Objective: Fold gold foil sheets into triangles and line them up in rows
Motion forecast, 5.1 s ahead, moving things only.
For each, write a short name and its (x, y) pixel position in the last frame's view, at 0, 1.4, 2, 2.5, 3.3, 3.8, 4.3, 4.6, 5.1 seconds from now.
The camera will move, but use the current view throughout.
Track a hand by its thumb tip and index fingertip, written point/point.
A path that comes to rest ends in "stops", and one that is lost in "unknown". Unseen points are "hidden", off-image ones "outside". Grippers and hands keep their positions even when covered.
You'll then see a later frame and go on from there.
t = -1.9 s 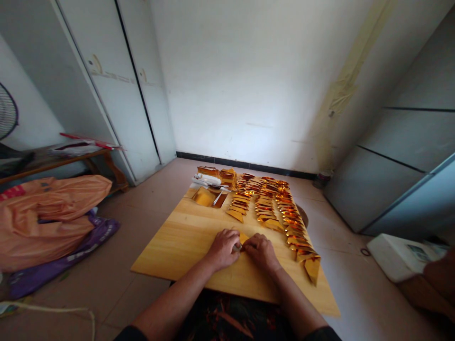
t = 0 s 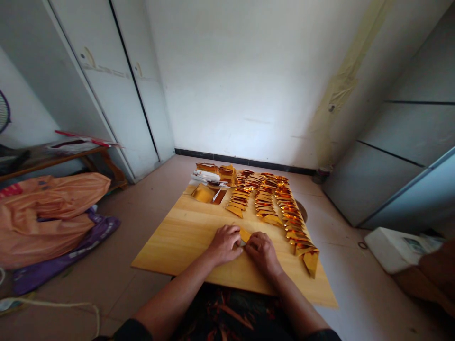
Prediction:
left hand: (239, 248)/(239, 246) (240, 240)/(241, 242) (239, 242)/(241, 242) (236, 243)/(241, 241) (233, 240)/(238, 245) (232, 248)/(237, 246) (234, 250)/(235, 247) (235, 245)/(234, 249) (230, 251)/(235, 250)
right hand: (248, 244)/(246, 247) (250, 240)/(247, 241) (250, 242)/(248, 242) (255, 244)/(248, 242) (247, 249)/(241, 251) (240, 253)/(237, 252) (240, 247)/(238, 249) (242, 254)/(240, 250) (241, 244)/(242, 248)

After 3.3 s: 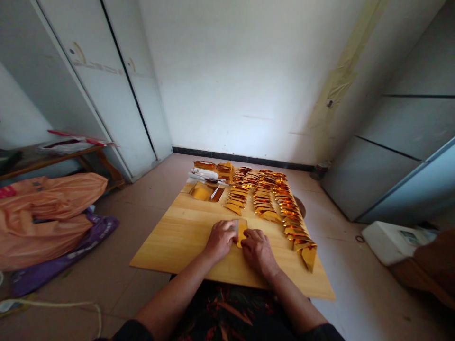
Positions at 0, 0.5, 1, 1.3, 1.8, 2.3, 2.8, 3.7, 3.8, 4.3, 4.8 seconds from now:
left hand: (232, 237)/(237, 242) (231, 245)/(236, 243) (233, 247)/(234, 244) (234, 241)/(233, 246) (229, 247)/(234, 247) (228, 250)/(237, 246) (227, 254)/(237, 246) (229, 255)/(236, 250) (229, 255)/(236, 250) (230, 254)/(236, 250) (230, 237)/(228, 240)

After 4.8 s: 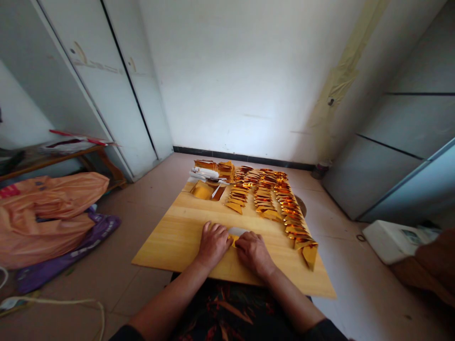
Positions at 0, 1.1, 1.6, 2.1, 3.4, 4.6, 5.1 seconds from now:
left hand: (231, 236)/(229, 239) (232, 238)/(229, 243) (232, 247)/(232, 245) (233, 242)/(231, 246) (233, 252)/(235, 248) (234, 253)/(241, 244) (232, 251)/(236, 244)
right hand: (241, 248)/(236, 249) (242, 249)/(241, 251) (243, 249)/(244, 252) (243, 245)/(244, 248) (246, 237)/(249, 240) (250, 237)/(248, 238) (248, 239)/(245, 241)

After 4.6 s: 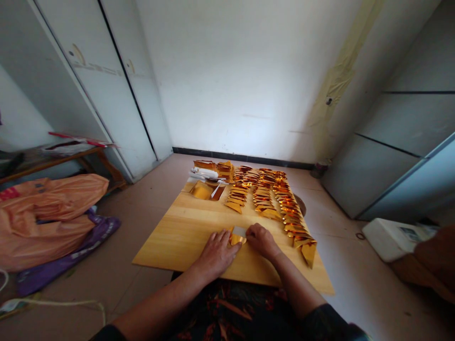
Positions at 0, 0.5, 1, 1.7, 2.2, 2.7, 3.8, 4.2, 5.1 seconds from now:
left hand: (234, 252)/(240, 243) (232, 250)/(236, 244) (230, 239)/(230, 240) (228, 240)/(228, 241) (229, 243)/(227, 241) (230, 246)/(228, 241) (232, 239)/(229, 241) stops
right hand: (250, 236)/(247, 237) (247, 238)/(245, 240) (237, 250)/(234, 251) (238, 243)/(236, 246) (237, 243)/(234, 244) (237, 244)/(235, 245) (236, 240)/(236, 240) (242, 236)/(238, 236) (236, 244)/(238, 246)

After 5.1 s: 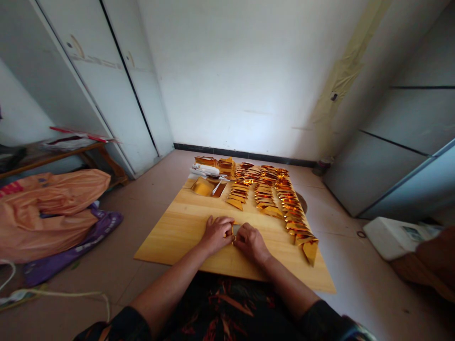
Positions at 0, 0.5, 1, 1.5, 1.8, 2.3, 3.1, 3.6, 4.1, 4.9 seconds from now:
left hand: (231, 236)/(229, 237) (233, 234)/(230, 237) (221, 234)/(231, 228) (230, 232)/(232, 232) (231, 233)/(233, 230) (233, 231)/(233, 231) (228, 229)/(234, 228) (230, 227)/(233, 228) (231, 223)/(237, 221) (234, 225)/(239, 227)
right hand: (237, 240)/(239, 243) (232, 245)/(232, 246) (240, 237)/(241, 242) (239, 239)/(240, 242) (237, 238)/(237, 240) (237, 242)/(237, 239) (243, 237)/(242, 239) (249, 232)/(247, 236) stops

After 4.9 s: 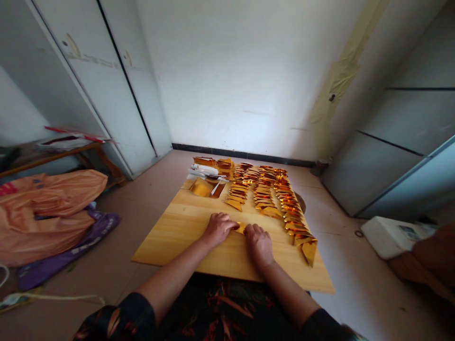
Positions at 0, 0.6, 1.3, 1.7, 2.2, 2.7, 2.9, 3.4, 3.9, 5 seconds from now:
left hand: (233, 226)/(238, 228) (237, 232)/(236, 233) (233, 235)/(238, 236) (232, 237)/(238, 236) (230, 238)/(235, 237) (228, 240)/(234, 238) (231, 239)/(236, 238) (227, 234)/(231, 237) (226, 234)/(230, 236) (236, 230)/(234, 228)
right hand: (248, 232)/(248, 234) (250, 229)/(248, 232) (249, 231)/(245, 232) (243, 230)/(245, 229) (249, 232)/(245, 231) (256, 230)/(251, 230) (251, 226)/(244, 223) (244, 229)/(242, 228) (233, 229)/(241, 225) (244, 229)/(242, 232)

